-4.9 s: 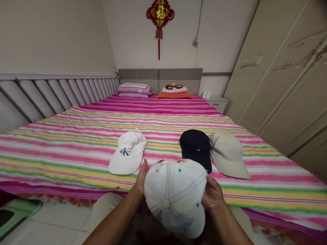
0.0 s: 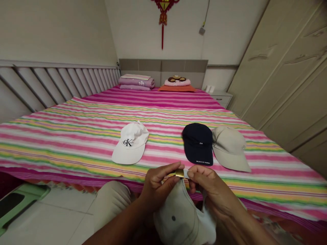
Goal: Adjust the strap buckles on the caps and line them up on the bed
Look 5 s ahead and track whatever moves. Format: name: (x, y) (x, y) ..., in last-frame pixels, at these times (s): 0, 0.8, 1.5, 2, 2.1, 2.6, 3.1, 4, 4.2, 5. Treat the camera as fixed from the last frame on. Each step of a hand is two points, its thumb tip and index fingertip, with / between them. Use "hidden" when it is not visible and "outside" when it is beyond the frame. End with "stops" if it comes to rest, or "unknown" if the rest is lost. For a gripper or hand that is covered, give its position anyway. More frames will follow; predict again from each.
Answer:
pale blue cap with polo logo: (182, 216) (181, 219) (181, 221) (180, 219) (179, 219) (179, 219) (178, 216) (179, 210) (179, 211) (176, 207)
left hand: (177, 179)/(181, 163) (181, 183)/(177, 161) (182, 182)/(175, 160) (182, 181)/(175, 160) (181, 180)/(174, 161) (180, 182)/(174, 171) (178, 171)/(177, 174) (171, 173)/(176, 166) (170, 176)/(174, 164) (167, 167)/(165, 170)
right hand: (187, 171)/(191, 181) (186, 176)/(190, 185) (186, 177)/(190, 184) (185, 175)/(189, 185) (187, 173)/(188, 183) (183, 178)/(188, 188) (184, 177)/(188, 183) (195, 174)/(197, 183) (196, 173)/(199, 182) (193, 179)/(192, 185)

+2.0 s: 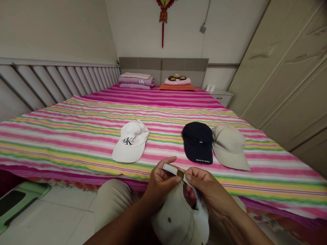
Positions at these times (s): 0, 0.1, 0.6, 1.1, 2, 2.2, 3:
pale blue cap with polo logo: (179, 216) (179, 216) (178, 216) (178, 213) (178, 207) (179, 208) (176, 205)
left hand: (182, 178)/(175, 159) (181, 177)/(174, 159) (180, 180)/(174, 169) (178, 169)/(176, 172) (170, 171)/(175, 164) (170, 173)/(174, 162) (167, 165)/(165, 168)
right hand: (185, 173)/(189, 183) (186, 171)/(188, 181) (183, 175)/(188, 185) (184, 175)/(187, 181) (195, 172)/(197, 180) (196, 171)/(198, 180) (193, 177)/(191, 183)

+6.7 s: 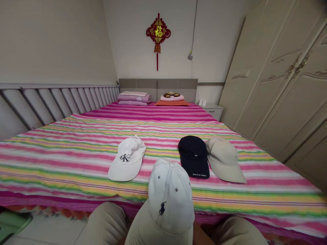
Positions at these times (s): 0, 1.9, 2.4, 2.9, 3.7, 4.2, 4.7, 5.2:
pale blue cap with polo logo: hidden hidden (186, 198) (166, 184) (166, 150) (166, 152) (166, 153) (169, 153)

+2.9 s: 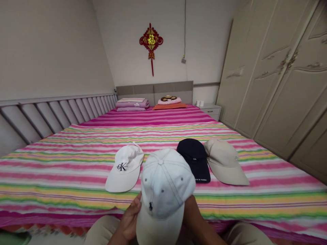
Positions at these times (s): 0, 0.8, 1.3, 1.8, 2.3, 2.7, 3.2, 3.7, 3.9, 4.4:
pale blue cap with polo logo: (164, 193) (164, 155) (164, 158) (164, 159) (167, 158) (166, 159) stops
white cap with CK logo: (125, 167) (125, 167) (125, 167) (125, 167) (125, 167) (125, 167) (125, 167) (125, 167) (124, 166) (117, 167)
left hand: (144, 206)/(146, 191) (155, 162)/(155, 156) (156, 165)/(155, 162) (162, 182)/(158, 165) (160, 178)/(168, 167) (161, 178)/(168, 168) (145, 189)/(144, 184) (120, 186)/(118, 185) (118, 184)/(116, 181) (112, 186)/(110, 185)
right hand: (175, 196)/(174, 197) (186, 196)/(183, 194) stops

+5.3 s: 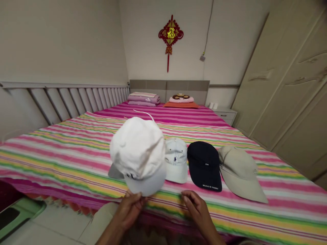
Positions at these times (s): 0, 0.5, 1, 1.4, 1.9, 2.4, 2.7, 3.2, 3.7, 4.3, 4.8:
white cap with CK logo: (139, 155) (183, 201) (185, 206) (189, 218) (189, 226) (189, 232) (183, 241) outside outside outside outside
left hand: (143, 193)/(139, 179) (157, 218)/(165, 211) (162, 183)/(165, 181) (158, 190)/(156, 188) (159, 196)/(167, 188) (167, 191)/(168, 190) (170, 195)/(168, 192) (185, 202)/(179, 202) (185, 209)/(186, 196) (173, 190)/(176, 185) (175, 194)/(175, 188)
right hand: (185, 197)/(182, 193) (203, 189)/(190, 178) (216, 197)/(204, 194) (220, 210)/(210, 197) (220, 216)/(212, 203) (219, 215)/(205, 204) (218, 218)/(214, 217) (188, 202)/(191, 204) (186, 197)/(189, 204) (196, 195)/(199, 211) (194, 195)/(199, 213)

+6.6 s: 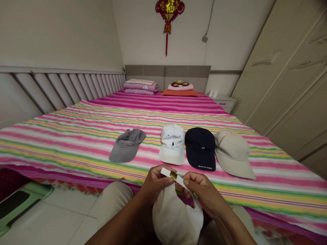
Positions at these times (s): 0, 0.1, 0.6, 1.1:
left hand: (175, 181)/(174, 172) (176, 182)/(175, 174) (170, 177)/(177, 176) (175, 183)/(177, 185)

